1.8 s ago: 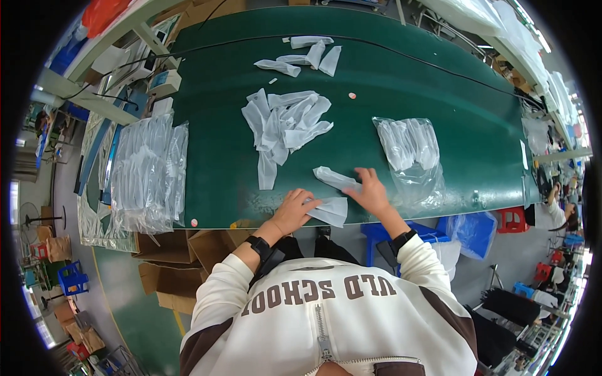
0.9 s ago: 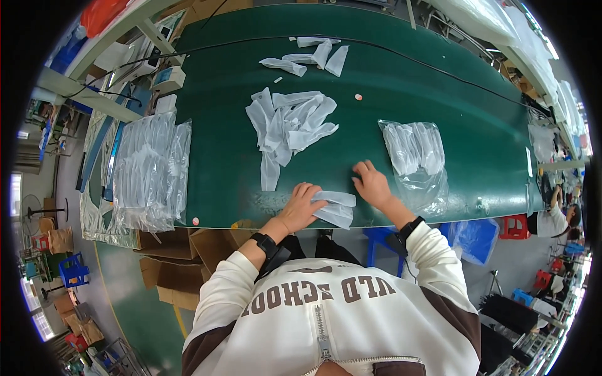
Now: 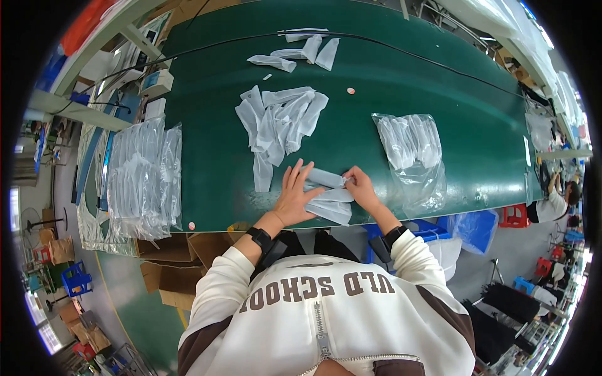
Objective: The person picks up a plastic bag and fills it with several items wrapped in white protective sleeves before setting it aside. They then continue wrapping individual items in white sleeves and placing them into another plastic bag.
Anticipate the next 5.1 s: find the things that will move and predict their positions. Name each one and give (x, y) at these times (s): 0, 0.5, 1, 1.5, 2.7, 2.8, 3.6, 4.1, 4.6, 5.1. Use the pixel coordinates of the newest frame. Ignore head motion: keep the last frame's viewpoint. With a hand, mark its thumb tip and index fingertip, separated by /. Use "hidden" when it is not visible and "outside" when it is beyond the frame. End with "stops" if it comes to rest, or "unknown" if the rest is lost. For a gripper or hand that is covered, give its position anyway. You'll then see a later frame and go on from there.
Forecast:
bunch of white-sleeved items: (328, 207) (329, 200) (330, 199) (332, 201) (333, 201) (330, 197) (336, 195) stops
white-sleeved item: (313, 113) (313, 113) (313, 113) (329, 147) hidden hidden hidden hidden hidden hidden
left hand: (318, 210)/(322, 189) (320, 213)/(323, 192) (320, 215)/(324, 182) (321, 213)/(326, 183) (320, 211)/(331, 183) stops
right hand: (347, 181)/(347, 178) (349, 191)/(352, 187) (314, 129)/(326, 137) (349, 166)/(350, 164) (332, 189)/(333, 178) (337, 197)/(338, 188) (417, 168)/(424, 159) (418, 154)/(430, 145) (413, 158)/(419, 146) (412, 156)/(419, 148)

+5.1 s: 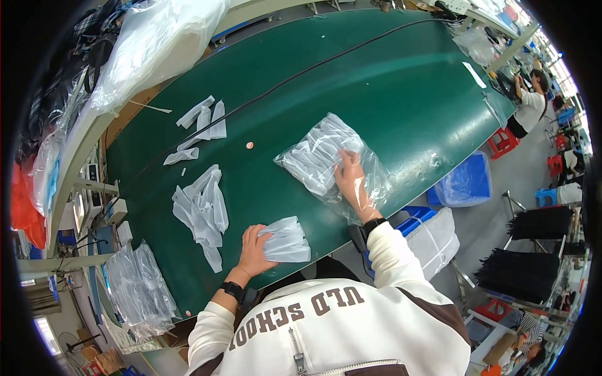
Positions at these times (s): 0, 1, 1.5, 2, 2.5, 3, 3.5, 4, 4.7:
clear plastic bag of sleeved items: (331, 164) (328, 160) (325, 162) (327, 163) (327, 163) (326, 159) (319, 160) (327, 158) (331, 162)
bunch of white-sleeved items: (284, 241) hidden hidden (292, 239) (289, 242) (391, 225) (333, 160) hidden hidden
right hand: (340, 168)/(342, 157) (323, 177)/(327, 164) (320, 188)/(318, 179) (299, 261)/(291, 227) (296, 257)/(286, 226) (385, 243)/(407, 222) (321, 166)/(340, 142) (353, 171)/(359, 153) (266, 215)/(255, 209)

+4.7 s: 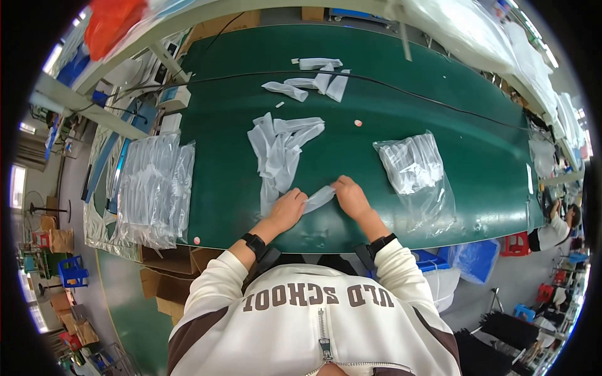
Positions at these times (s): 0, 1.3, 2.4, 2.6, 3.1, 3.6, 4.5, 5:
bunch of white-sleeved items: (318, 198) (306, 231) (310, 235) (314, 237) (315, 229) stops
white-sleeved item: hidden (313, 184) (323, 191) (321, 189) (313, 214) (314, 216) hidden hidden
white-sleeved item: hidden (277, 156) (277, 156) (277, 156) (277, 156) (277, 156) (277, 156) (297, 165)
left hand: (308, 206)/(307, 198) (296, 240)/(294, 230) (300, 243)/(300, 233) (304, 244)/(304, 233) (307, 231)/(305, 223) (309, 237)/(307, 227) (305, 235)/(307, 220) (304, 237)/(305, 222)
right hand: (339, 190)/(333, 179) (318, 191)/(331, 187) (350, 198)/(351, 199) (337, 207)/(338, 206) (333, 214)/(329, 210) (331, 214)/(328, 209) (289, 173)/(303, 175) (313, 177)/(319, 176)

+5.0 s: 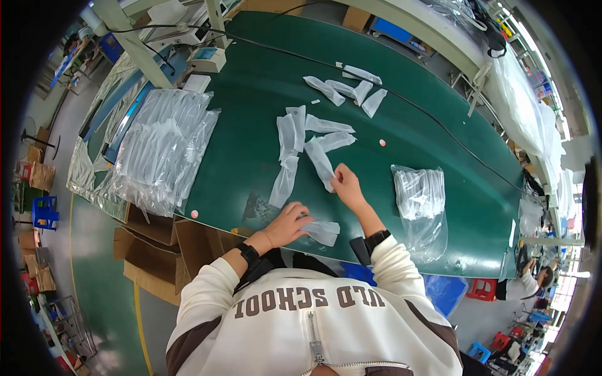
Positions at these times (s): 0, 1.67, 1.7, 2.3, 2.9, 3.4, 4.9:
white-sleeved item: (283, 183) (317, 180) (319, 182) (325, 192) (315, 190) (316, 208) hidden
white-sleeved item: (336, 141) (336, 141) (336, 141) (336, 141) (336, 141) (336, 141) (327, 197)
left hand: (307, 235)/(312, 221) (308, 238)/(314, 212) (307, 238)/(313, 212) (307, 236)/(314, 208) (307, 236)/(312, 212) (306, 234)/(311, 214) (312, 230)/(324, 202)
right hand: (330, 179)/(337, 180) (334, 186)/(333, 188) (333, 191)/(333, 192) (333, 227)/(338, 222) (330, 207)/(332, 203) (332, 216)/(331, 213) (345, 210)/(344, 211)

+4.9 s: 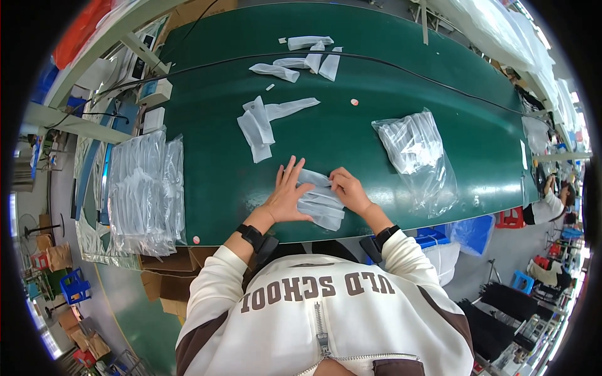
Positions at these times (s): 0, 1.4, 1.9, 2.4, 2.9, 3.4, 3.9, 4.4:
clear plastic bag of sleeved items: (416, 158) (416, 158) (419, 153) (418, 149) (414, 153) (410, 156) (397, 153) (402, 151)
bunch of white-sleeved items: (320, 203) (337, 212) (433, 226) (411, 169) hidden hidden hidden hidden
white-sleeved item: (253, 138) (253, 138) (253, 138) (253, 138) (253, 138) (253, 138) (253, 138) (265, 153)
left hand: (311, 216)/(312, 185) (334, 188)/(335, 183) (420, 198)/(421, 189) (428, 186)/(427, 185) (422, 208)/(423, 206) (410, 208)/(410, 205) (311, 157)/(306, 149) (259, 137)/(255, 123)
right hand: (338, 185)/(337, 186) (341, 233)/(350, 201) (433, 239)/(437, 221) (411, 168)/(403, 158) (379, 154)/(400, 138) (378, 167)/(400, 148) (404, 200)/(407, 196) (301, 158)/(302, 146)

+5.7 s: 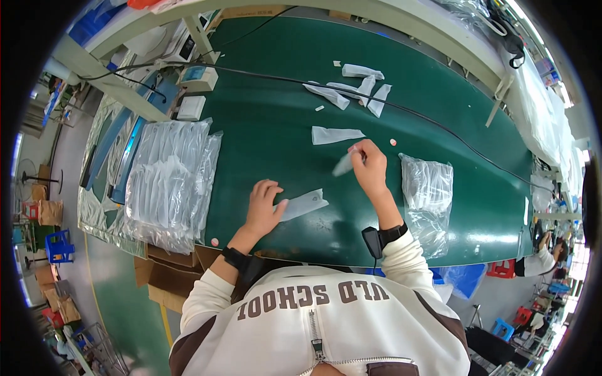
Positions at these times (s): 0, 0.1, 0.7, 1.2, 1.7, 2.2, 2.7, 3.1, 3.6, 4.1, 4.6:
white-sleeved item: (302, 204) (309, 204) (324, 221) (331, 218) (331, 220) hidden hidden hidden hidden hidden hidden
white-sleeved item: (345, 164) (352, 190) (307, 193) (330, 208) hidden hidden hidden hidden hidden hidden hidden
white-sleeved item: (336, 135) (336, 135) (336, 135) (338, 135) (319, 177) (321, 200) hidden hidden hidden hidden hidden
white-sleeved item: (327, 95) (327, 95) (327, 95) (327, 95) (327, 95) (327, 95) (334, 102) (333, 169) (326, 192) hidden hidden
left hand: (283, 200)/(282, 191) (296, 205)/(298, 195) (316, 215)/(316, 211) (318, 223)/(325, 209) (320, 227)/(327, 214) (317, 215)/(322, 206) (316, 221)/(321, 212) (320, 223)/(331, 210) (328, 220)/(339, 201) (328, 234)/(336, 211) (331, 230)/(334, 200)
right hand: (352, 152)/(353, 152) (342, 156)/(344, 155) (326, 206)/(329, 195) (324, 140)/(321, 132) (331, 182)/(333, 168) (331, 182)/(334, 176) (344, 105)/(349, 104) (334, 162)/(337, 155) (340, 197)/(337, 184) (380, 114)/(378, 109) (378, 109)/(372, 105)

